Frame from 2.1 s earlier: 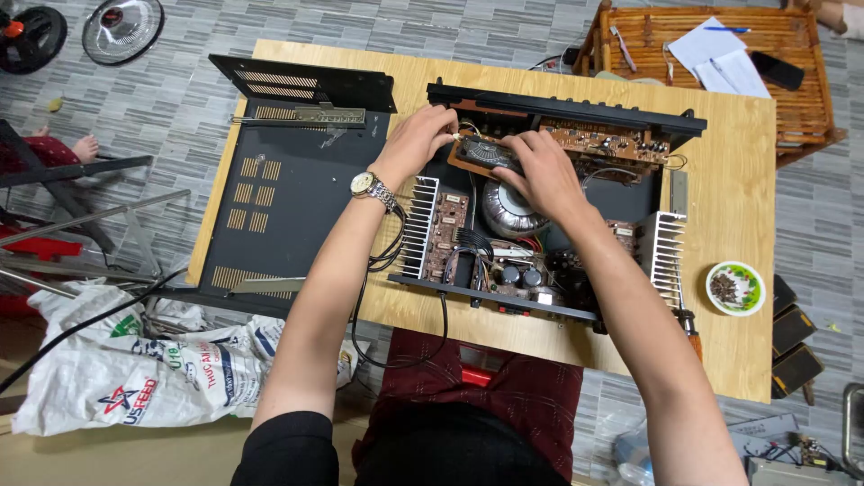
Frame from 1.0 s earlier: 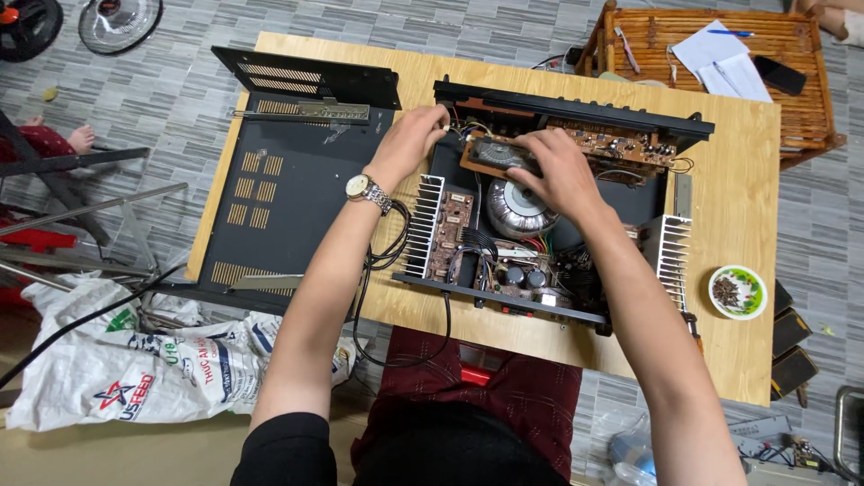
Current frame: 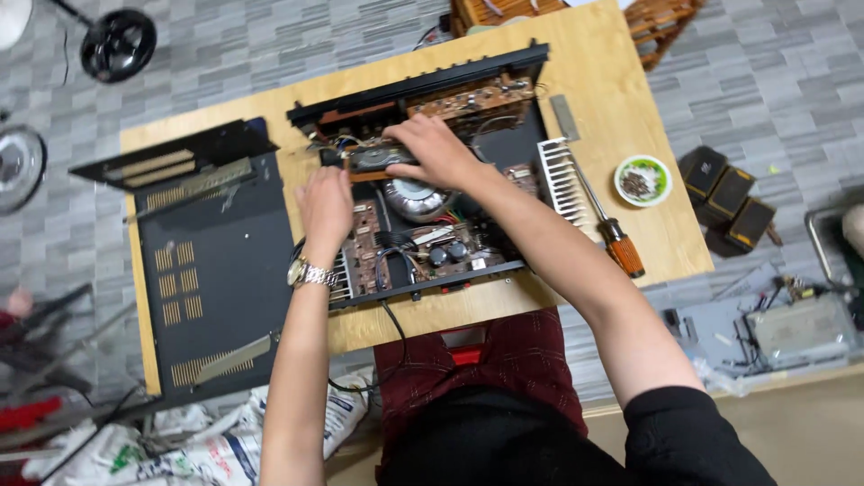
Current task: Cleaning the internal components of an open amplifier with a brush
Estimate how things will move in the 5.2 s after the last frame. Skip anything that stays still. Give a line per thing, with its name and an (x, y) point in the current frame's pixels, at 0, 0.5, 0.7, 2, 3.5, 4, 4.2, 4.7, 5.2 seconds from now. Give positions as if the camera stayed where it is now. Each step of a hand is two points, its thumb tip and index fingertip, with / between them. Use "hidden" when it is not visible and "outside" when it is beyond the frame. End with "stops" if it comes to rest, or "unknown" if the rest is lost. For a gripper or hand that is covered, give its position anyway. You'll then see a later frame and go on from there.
brown display circuit board: (381, 161) (387, 155) (386, 155) (394, 146) (385, 156) stops
white and yellow toothbrush: (432, 235) (432, 235) (432, 235) (432, 235) (438, 233) (432, 224) (447, 214) (440, 139) (394, 154)
left hand: (344, 172)/(346, 184) (335, 169)/(338, 183) (335, 170)/(338, 185) (363, 167)/(357, 159) (337, 171)/(339, 175) (335, 171)/(339, 178) (336, 170)/(340, 177) (339, 170)/(340, 178) (336, 171)/(341, 186)
right hand: (385, 171)/(381, 134) (596, 136)/(597, 126) (576, 212)/(568, 193) (482, 186)/(476, 170) (448, 234)/(437, 222) (454, 216)/(464, 219) (487, 207)/(491, 201) (493, 155)/(488, 150) (441, 171)/(441, 171)

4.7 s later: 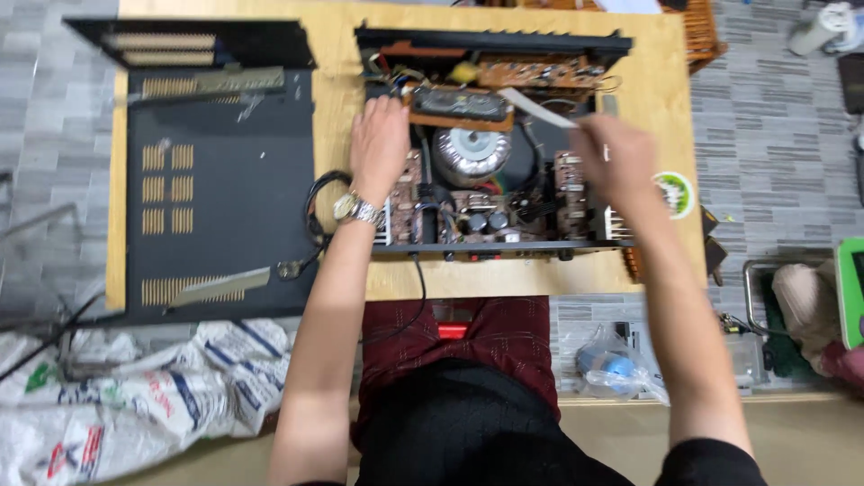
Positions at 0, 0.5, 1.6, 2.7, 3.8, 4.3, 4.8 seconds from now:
white and yellow toothbrush: (524, 103) (473, 105) (461, 136) (470, 126) stops
right hand: (574, 133)/(573, 126) (516, 136)/(519, 136) (503, 137)/(513, 144) (508, 129)/(517, 136) (510, 121)/(524, 130) (515, 122)/(528, 128) (509, 128)/(522, 135)

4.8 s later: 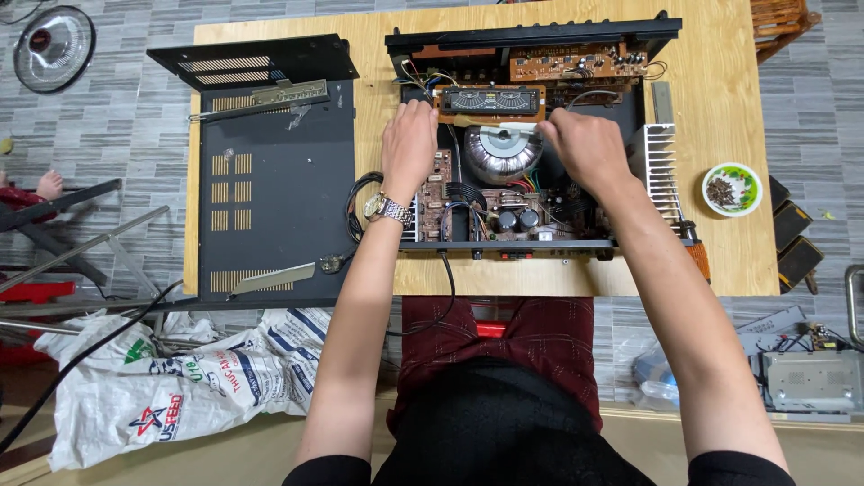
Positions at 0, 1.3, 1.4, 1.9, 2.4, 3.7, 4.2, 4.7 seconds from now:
white and yellow toothbrush: (508, 126) (520, 120) (533, 117) (530, 122) (522, 127) (554, 112) (541, 115) (539, 120)
right hand: (544, 125)/(558, 132) (552, 120)/(562, 124) (561, 112)/(579, 119) (553, 118)/(573, 124) (549, 127)/(564, 135) (566, 114)/(584, 107) (559, 116)/(566, 117) (550, 121)/(567, 122)

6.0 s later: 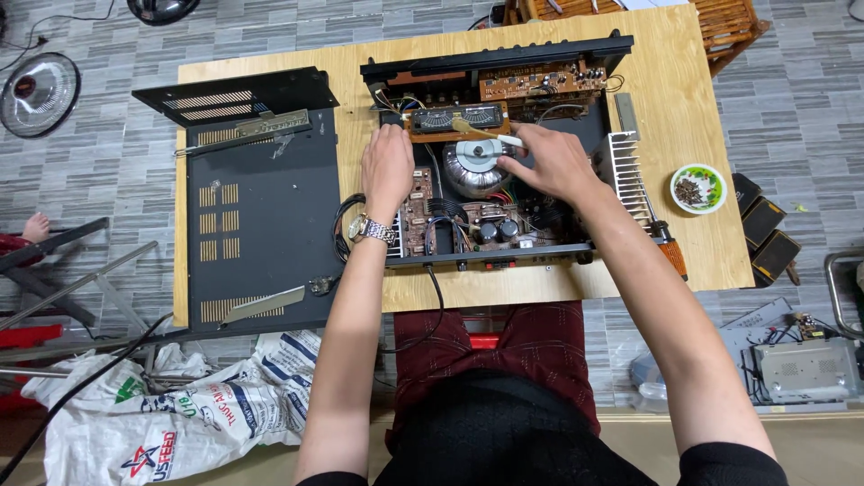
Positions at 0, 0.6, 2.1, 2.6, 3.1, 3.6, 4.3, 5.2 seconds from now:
white and yellow toothbrush: (497, 135) (500, 127) (523, 133) (522, 132) (521, 118) stops
left hand: (404, 131)/(405, 146) (409, 130)/(408, 148) (430, 142)/(409, 152) (414, 134)/(407, 154) (416, 138)/(409, 151) (416, 141)/(413, 153) (400, 127)/(400, 122) (423, 132)/(408, 105)
right hand: (502, 159)/(524, 155) (505, 148)/(521, 151) (538, 157)/(533, 142) (530, 162)/(529, 143) (530, 148)/(526, 125) (534, 151)/(531, 122) (539, 152)/(532, 125) (537, 141)/(531, 113)

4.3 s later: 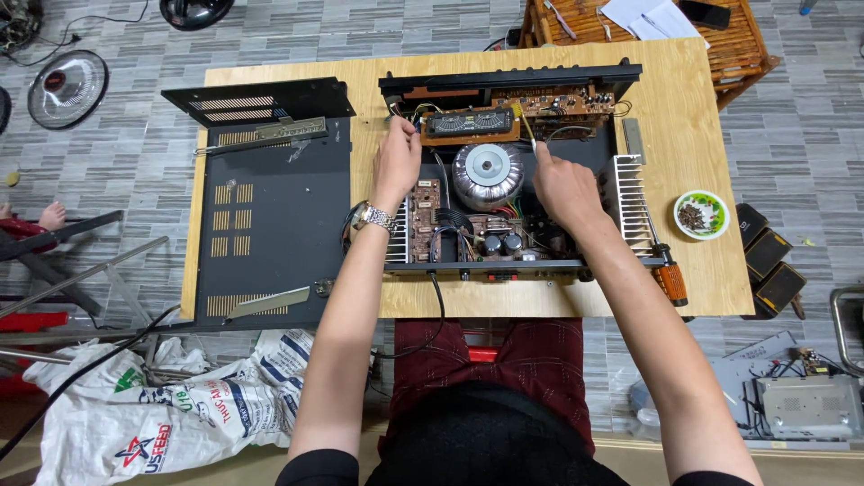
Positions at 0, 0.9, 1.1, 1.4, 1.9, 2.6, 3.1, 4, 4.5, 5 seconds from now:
white and yellow toothbrush: (531, 134) (535, 133) (534, 130) (535, 130) (536, 130) (534, 134) (534, 137) (527, 123) (529, 138) (540, 102)
left hand: (414, 137)/(414, 134) (436, 144)/(423, 117) stops
right hand: (548, 170)/(542, 143) (546, 159)/(541, 132) (548, 155)/(540, 130) (548, 154)/(543, 135) (550, 156)/(543, 130) (545, 158)/(536, 132) (545, 160)/(538, 136) (539, 161)/(533, 126) (547, 171)/(534, 141) (554, 120)/(546, 105)

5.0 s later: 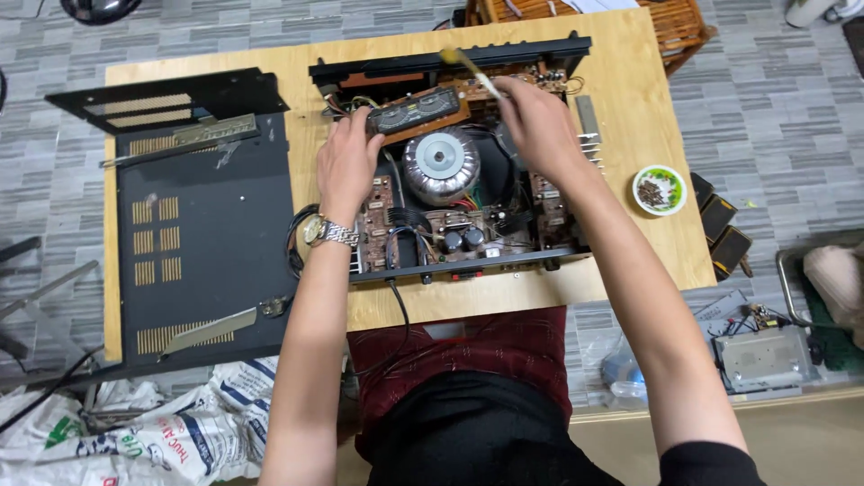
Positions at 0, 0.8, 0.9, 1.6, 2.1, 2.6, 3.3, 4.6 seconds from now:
white and yellow toothbrush: (487, 84) (470, 81) (469, 81) (453, 96) (459, 92) (474, 89) (474, 88) (467, 92)
right hand: (504, 103)/(494, 86) (490, 90)/(492, 89) (489, 89)/(493, 87) (472, 98)/(479, 97) (481, 93)/(488, 90) (490, 90)/(492, 84) (495, 89)/(502, 88) (491, 93)/(492, 89)

